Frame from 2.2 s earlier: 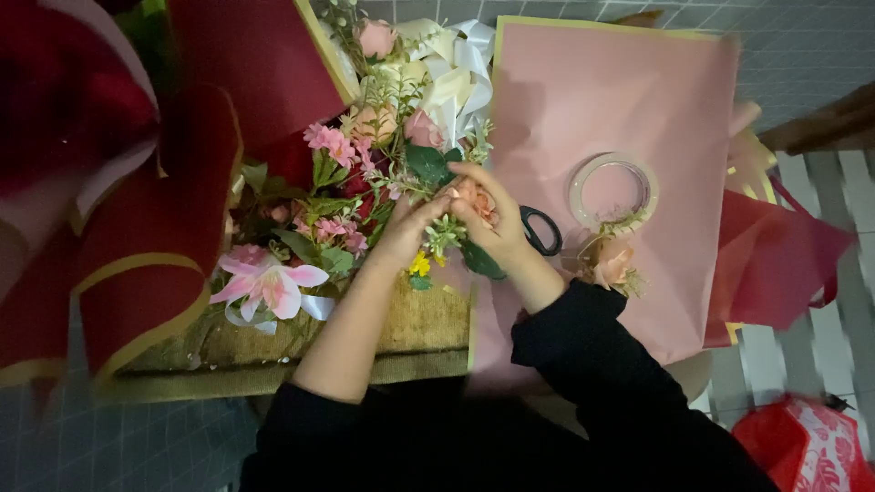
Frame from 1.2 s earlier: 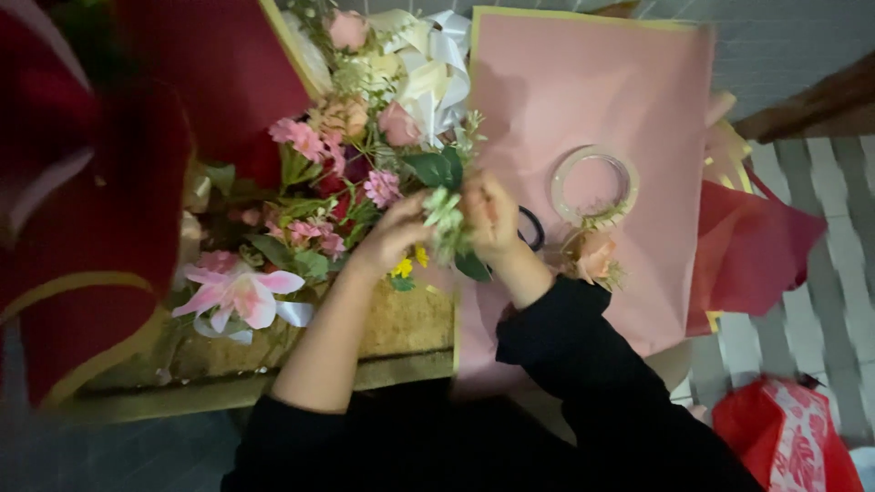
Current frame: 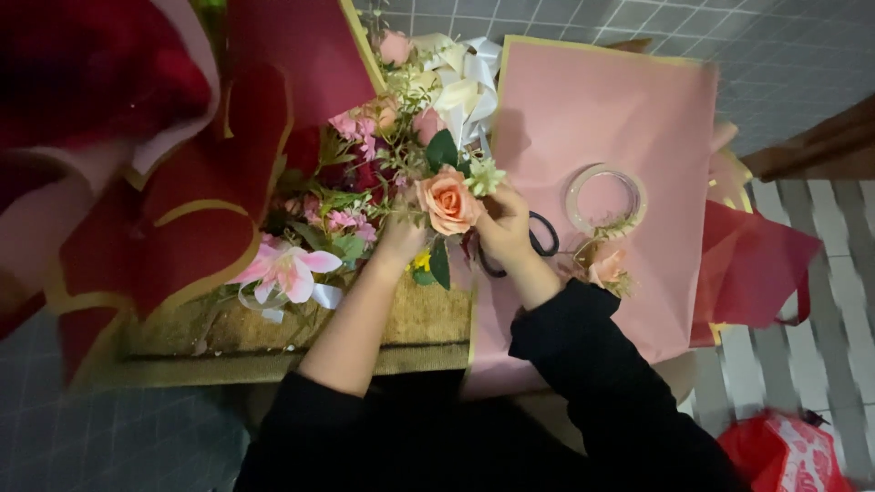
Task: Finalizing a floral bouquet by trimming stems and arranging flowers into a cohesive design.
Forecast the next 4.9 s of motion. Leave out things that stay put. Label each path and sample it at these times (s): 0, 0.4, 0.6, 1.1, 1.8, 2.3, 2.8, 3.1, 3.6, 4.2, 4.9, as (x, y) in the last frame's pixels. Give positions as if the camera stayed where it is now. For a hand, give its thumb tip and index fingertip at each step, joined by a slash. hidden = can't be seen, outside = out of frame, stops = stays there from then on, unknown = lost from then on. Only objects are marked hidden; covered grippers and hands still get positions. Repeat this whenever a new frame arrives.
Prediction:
peach rose sprig with dark green leaves: (448, 204) (457, 199) (452, 214) (442, 211) (461, 218) (475, 218) (468, 218) (484, 227) (465, 206) (420, 212) (437, 185)
left hand: (437, 197)/(442, 183) (440, 205)/(441, 185) (442, 207)/(439, 185) (450, 212)/(440, 186) (440, 192)/(446, 194) (462, 230)/(456, 191) (452, 223)/(453, 188) (458, 234)/(456, 194) (438, 220)/(426, 191) (415, 220)/(419, 204) (412, 200)/(420, 192)
right hand: (469, 205)/(469, 192) (476, 191)/(489, 171) (488, 187)/(481, 181) (459, 208)/(468, 178) (489, 179)/(479, 176) (478, 176)/(476, 169) (477, 194)/(480, 175) (482, 178)/(498, 163) (489, 179)/(516, 157) (470, 175)/(495, 169) (464, 219)/(469, 195)

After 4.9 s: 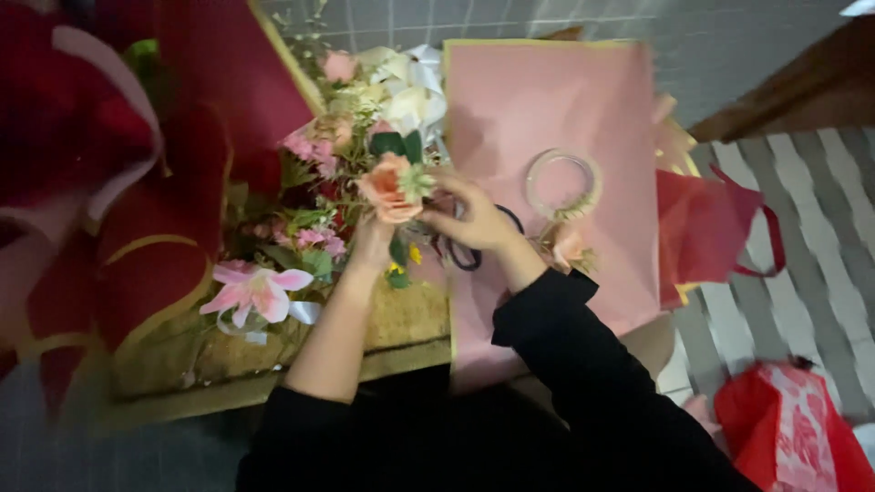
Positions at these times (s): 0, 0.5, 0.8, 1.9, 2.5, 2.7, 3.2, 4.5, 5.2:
peach rose sprig with dark green leaves: (394, 187) (533, 167) (622, 163) (634, 214) (621, 201) (606, 190) (576, 232) stops
pale peach rose sprig with small buds: (567, 245) (567, 245) (567, 245) (551, 178) (547, 186) stops
white foam block: hidden (306, 92) (306, 92) (306, 92) hidden hidden hidden (372, 145) (432, 127)
left hand: (377, 205)/(385, 196) (446, 224)/(441, 217) (492, 231)/(488, 209) (561, 220)/(556, 212) (545, 198)/(532, 193) (467, 176)/(457, 172) (356, 167)/(346, 151) (335, 182)/(316, 151) (352, 185)/(323, 152)
right hand: (426, 217)/(427, 193) (507, 186)/(524, 176) (590, 195)/(599, 186) (602, 222)/(605, 219) (593, 220)/(589, 227) (578, 223)/(574, 240) (383, 152)/(374, 143) (375, 138)/(394, 117) (454, 174)/(461, 116)

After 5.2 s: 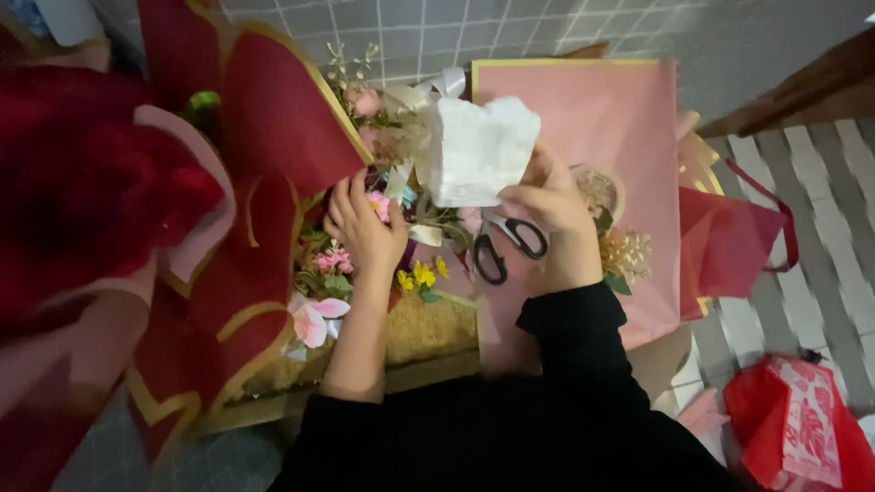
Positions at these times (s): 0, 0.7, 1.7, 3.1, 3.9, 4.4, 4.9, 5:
peach rose sprig with dark green leaves: (618, 254) (618, 254) (618, 254) (660, 155) (559, 192) (507, 212) (516, 220) (515, 218)
pale peach rose sprig with small buds: (591, 194) (591, 194) (591, 194) (533, 171) (472, 227) hidden hidden hidden
white foam block: (480, 150) (511, 293) (477, 282) (477, 288) (476, 290) stops
left hand: (391, 201)/(363, 170) (514, 334)/(475, 235) (484, 293)/(461, 260) (471, 303)/(463, 269) (478, 298)/(465, 267) stops
right hand: (501, 197)/(510, 139) (526, 243)/(521, 209) (527, 260)/(528, 257) (660, 234)/(682, 213) (495, 247)/(502, 239) (497, 259)/(498, 259) (495, 268)/(493, 266) (495, 266)/(491, 269)

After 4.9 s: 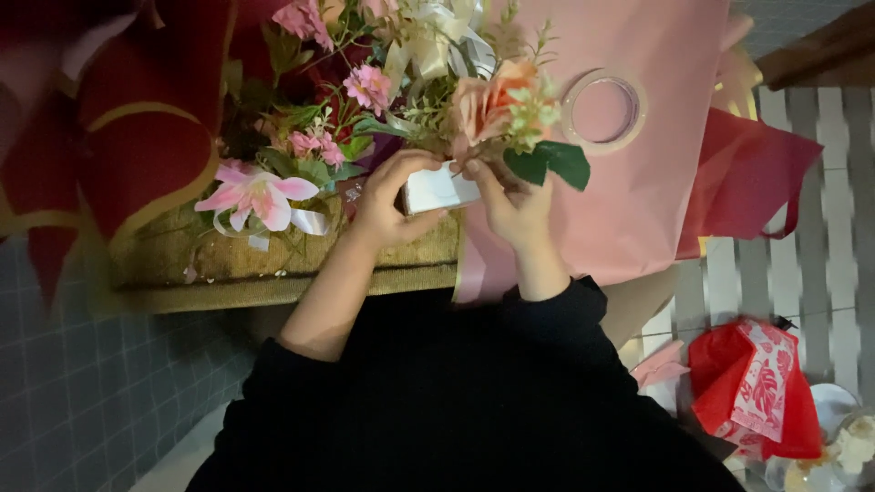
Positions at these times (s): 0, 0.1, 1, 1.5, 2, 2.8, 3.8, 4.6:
peach rose sprig with dark green leaves: (503, 107) (502, 105) (504, 124) (488, 111) (474, 111) (486, 92) (465, 122) (471, 127)
white foam block: (442, 189) (442, 188) (431, 184) (426, 182) (423, 189) (425, 182) (426, 193) (423, 185)
right hand: (470, 163)/(468, 160) (470, 162)/(466, 164) (465, 165)/(464, 154) (473, 158)/(468, 178) (452, 165)/(455, 170) (453, 162)/(454, 160) (451, 182)/(465, 161) (446, 153)/(450, 157)

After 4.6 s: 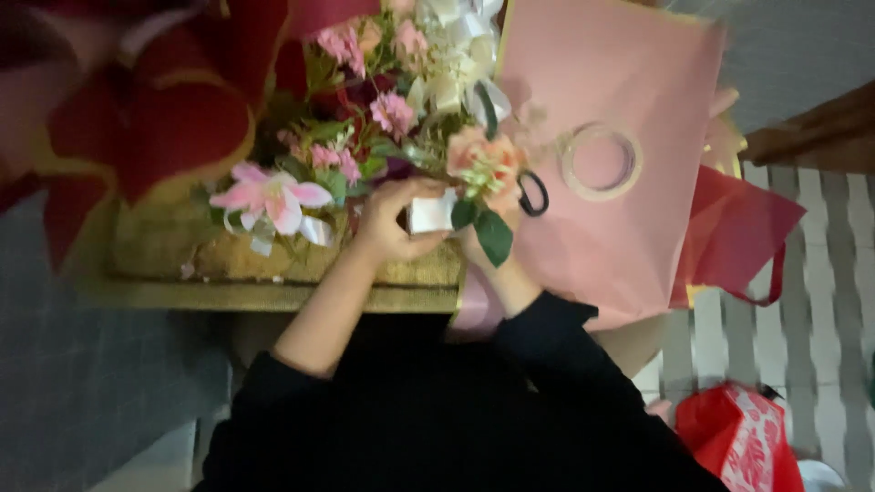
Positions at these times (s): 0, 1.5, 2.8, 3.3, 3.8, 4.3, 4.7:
peach rose sprig with dark green leaves: (484, 164) (503, 157) (483, 168) (485, 164) (474, 167) (477, 151) (451, 153)
white foam block: (433, 213) (435, 209) (431, 212) (432, 211) (425, 213) (450, 223) (433, 215)
left hand: (450, 230)/(442, 195) (339, 175)/(346, 183) (457, 205)/(455, 191) (457, 203)/(455, 194) (453, 200)/(454, 195) (461, 182)/(451, 182) (441, 193)/(442, 195)
right hand: (458, 186)/(460, 189) (463, 192)/(460, 184) (461, 207)/(452, 207) (456, 207)/(448, 203) (452, 210)/(448, 199) (454, 203)/(456, 200) (451, 201)/(448, 194)

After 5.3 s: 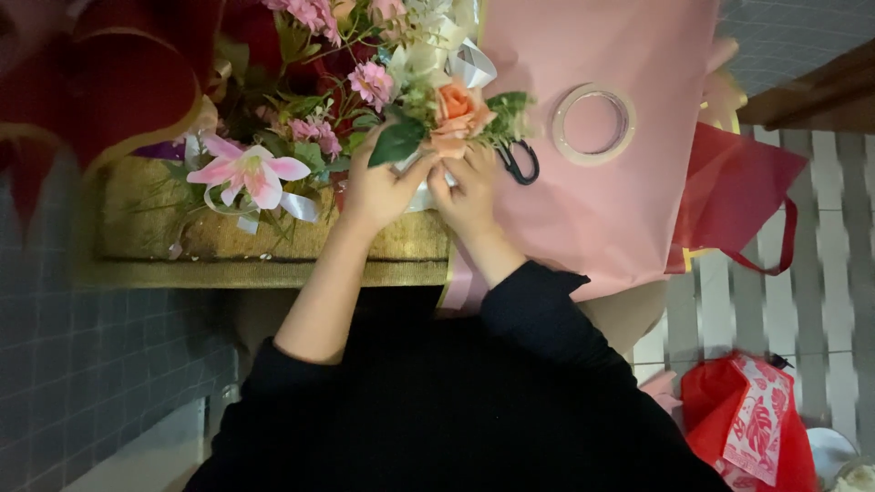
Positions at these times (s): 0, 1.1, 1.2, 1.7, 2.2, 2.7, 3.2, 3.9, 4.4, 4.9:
peach rose sprig with dark green leaves: (457, 115) (453, 119) (451, 115) (453, 117) (451, 115) (445, 114) (441, 107) (433, 108) (436, 107) (447, 114)
left hand: (432, 148)/(423, 134) (414, 153)/(395, 87) (416, 156)/(389, 89) (427, 146)/(417, 121) (421, 144)/(418, 127) (425, 151)/(420, 139) (411, 144)/(411, 128) (419, 146)/(415, 122) (418, 142)/(422, 129) (423, 146)/(414, 127)

